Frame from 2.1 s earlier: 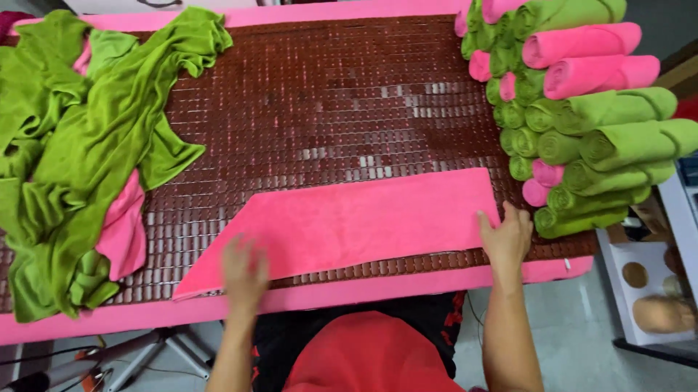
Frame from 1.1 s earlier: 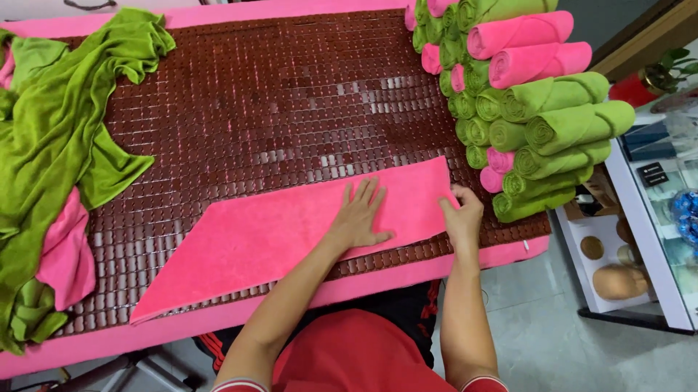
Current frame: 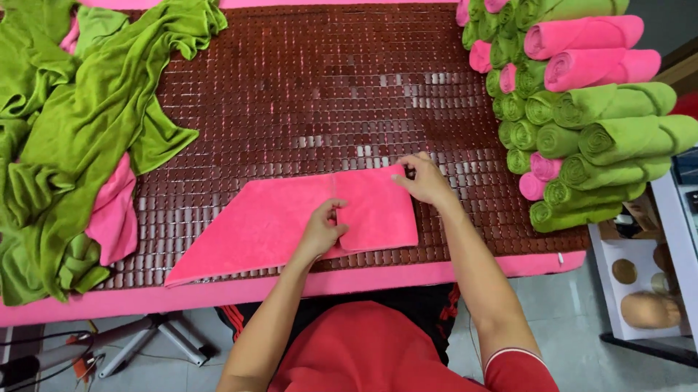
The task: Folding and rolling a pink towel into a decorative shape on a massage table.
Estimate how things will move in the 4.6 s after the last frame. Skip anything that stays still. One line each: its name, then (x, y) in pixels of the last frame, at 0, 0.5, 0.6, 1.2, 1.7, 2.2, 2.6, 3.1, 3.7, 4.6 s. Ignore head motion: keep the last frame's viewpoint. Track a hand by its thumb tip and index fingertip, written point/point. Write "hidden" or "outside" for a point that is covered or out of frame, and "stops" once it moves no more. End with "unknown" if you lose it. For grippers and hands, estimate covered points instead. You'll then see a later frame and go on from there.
pink towel: (305, 221) (297, 217) (295, 218) (293, 218) (306, 220) (315, 204) (342, 169) (343, 167) (343, 172) (343, 164)
left hand: (347, 229)/(347, 202) (364, 224)/(363, 190) (371, 234)/(361, 186) (362, 260)/(356, 190) (261, 191)/(256, 181) (281, 148)/(286, 145) (385, 129)/(384, 136) (330, 264)/(332, 255) (323, 269)/(324, 258) (316, 250)/(325, 251)
right hand: (395, 179)/(398, 165) (376, 192)/(378, 177) (367, 205)/(382, 172) (365, 245)/(387, 189) (408, 210)/(415, 206) (409, 238)/(402, 237) (376, 261)/(374, 258) (389, 247)/(386, 247) (388, 258)/(387, 249) (386, 237)/(382, 236)

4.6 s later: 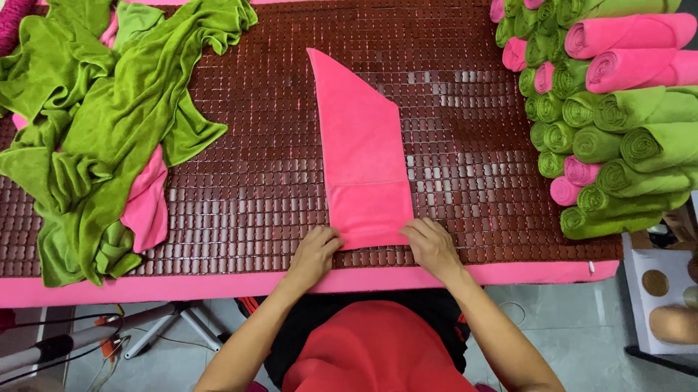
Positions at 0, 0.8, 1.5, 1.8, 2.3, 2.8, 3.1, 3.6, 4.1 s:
pink towel: (364, 159) (361, 150) (362, 161) (361, 160) (359, 157) (360, 155) (357, 155) (357, 185) (356, 181)
left hand: (334, 245)/(344, 246) (339, 222)/(339, 220) (344, 232)/(345, 225) (342, 220)/(349, 217) (343, 230)/(341, 209) (342, 208)/(346, 200) (345, 221)/(343, 200) (348, 244)/(353, 237) (349, 237)/(349, 220)
right hand: (405, 234)/(401, 234) (397, 210)/(399, 205) (398, 217)/(399, 220) (390, 220)/(389, 218) (373, 213)/(374, 205) (358, 207)/(364, 200) (360, 200)/(367, 199) (365, 218)/(372, 220) (362, 208)/(370, 213)

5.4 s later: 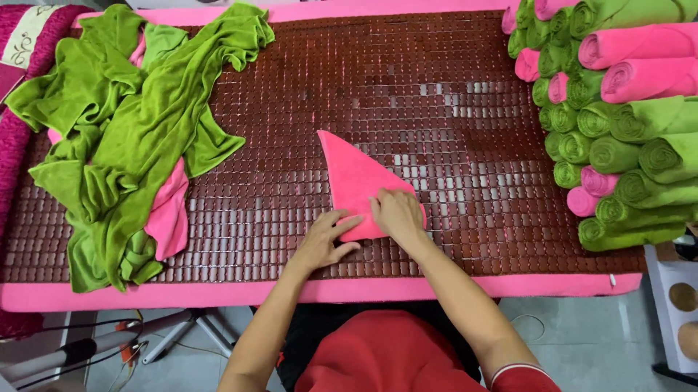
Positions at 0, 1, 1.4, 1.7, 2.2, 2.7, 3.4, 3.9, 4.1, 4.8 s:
pink towel: (360, 196) (358, 206) (358, 202) (356, 196) (354, 181) (354, 173) (342, 229) (358, 230) (360, 230) (353, 234)
left hand: (361, 246)/(362, 219) (353, 248)/(353, 220) (351, 229)/(350, 206) (355, 212)/(348, 188) (353, 204)/(347, 178) (352, 180)/(340, 196) (369, 223)/(373, 207) (378, 223)/(381, 206) (375, 225)/(377, 210) (368, 225)/(367, 220)
right hand: (370, 202)/(382, 210) (367, 206)/(378, 212) (360, 209)/(372, 209) (358, 179)/(370, 186) (356, 168)/(367, 174) (358, 188)/(357, 169) (380, 223)/(388, 208) (394, 241)/(381, 226) (389, 229)/(380, 226) (377, 231)/(371, 231)

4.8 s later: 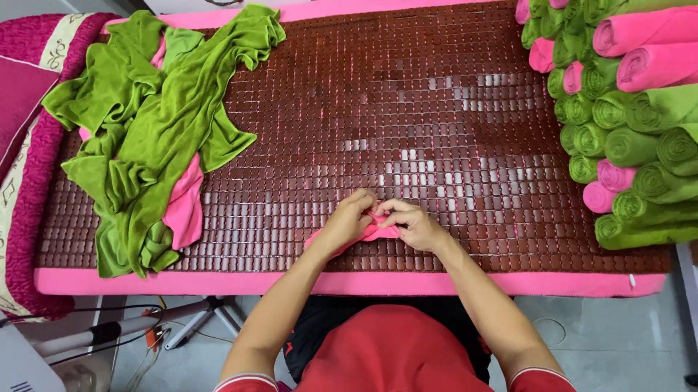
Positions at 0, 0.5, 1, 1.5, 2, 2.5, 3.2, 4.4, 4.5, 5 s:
pink towel: (358, 231) (353, 229) (347, 227) (344, 225) (346, 226) (348, 226) (388, 216) (388, 198) (389, 196) (389, 222)
left hand: (374, 221)/(373, 216) (374, 221)/(377, 219) (370, 213)/(376, 210) (365, 233)/(364, 190) (366, 226)/(362, 193) (382, 226)/(366, 191) (387, 236)/(376, 194) (382, 175)/(373, 156) (384, 168)/(374, 152) (375, 243)/(380, 204)
right hand: (382, 228)/(376, 228) (389, 217)/(379, 218) (379, 217)/(375, 211) (370, 209)/(373, 204) (370, 213)/(372, 209) (367, 201)/(365, 218) (398, 221)/(400, 197) (385, 172)/(395, 157) (383, 165)/(394, 151) (408, 242)/(401, 204)

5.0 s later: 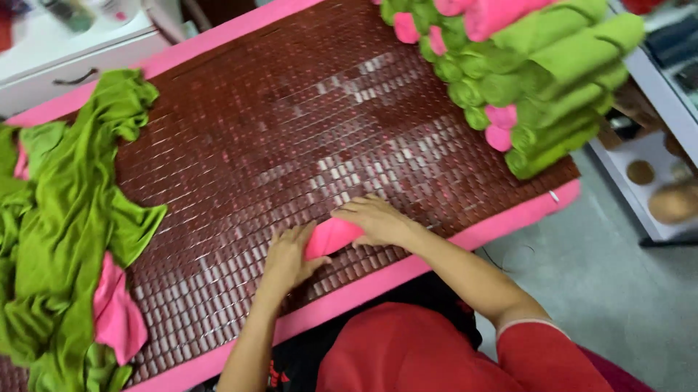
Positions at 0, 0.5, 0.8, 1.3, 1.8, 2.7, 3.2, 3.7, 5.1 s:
pink towel: (330, 236) (331, 228) (327, 226) (335, 222) (327, 228) (330, 223) (335, 217) (326, 225) (325, 225)
left hand: (326, 262)/(315, 223) (307, 260)/(305, 223) (313, 265)/(295, 218) (346, 255)/(325, 201) (297, 227)/(296, 213) (327, 248)/(316, 215) (335, 234)/(318, 215) (323, 262)/(299, 222) (326, 254)/(304, 222)
right hand: (356, 247)/(334, 216) (354, 232)/(341, 207) (359, 240)/(340, 192) (343, 218)/(361, 183) (348, 198)/(344, 195) (338, 238)/(322, 210) (356, 230)/(338, 199) (347, 232)/(331, 196) (351, 207)/(358, 192)

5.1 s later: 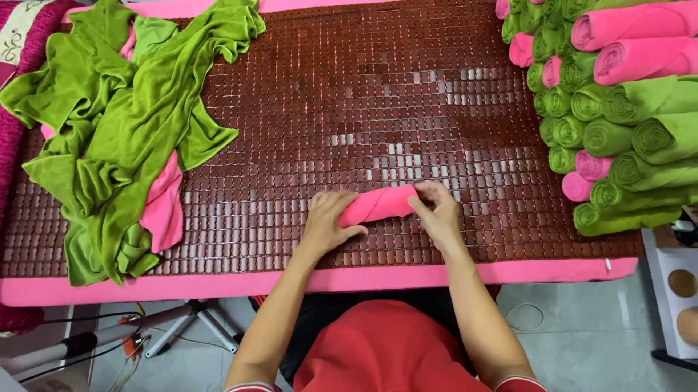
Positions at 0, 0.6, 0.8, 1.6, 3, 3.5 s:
pink towel: (375, 206) (365, 203) (360, 200) (381, 224) outside outside
left hand: (367, 232)/(360, 195) (355, 189)/(347, 175) (356, 181)/(347, 165) (365, 252)/(361, 209) (361, 224)/(351, 204) (349, 233)/(348, 218)
right hand: (408, 198)/(419, 187) (365, 188)/(376, 168) (358, 180)/(373, 161) (393, 231)/(368, 210) outside outside

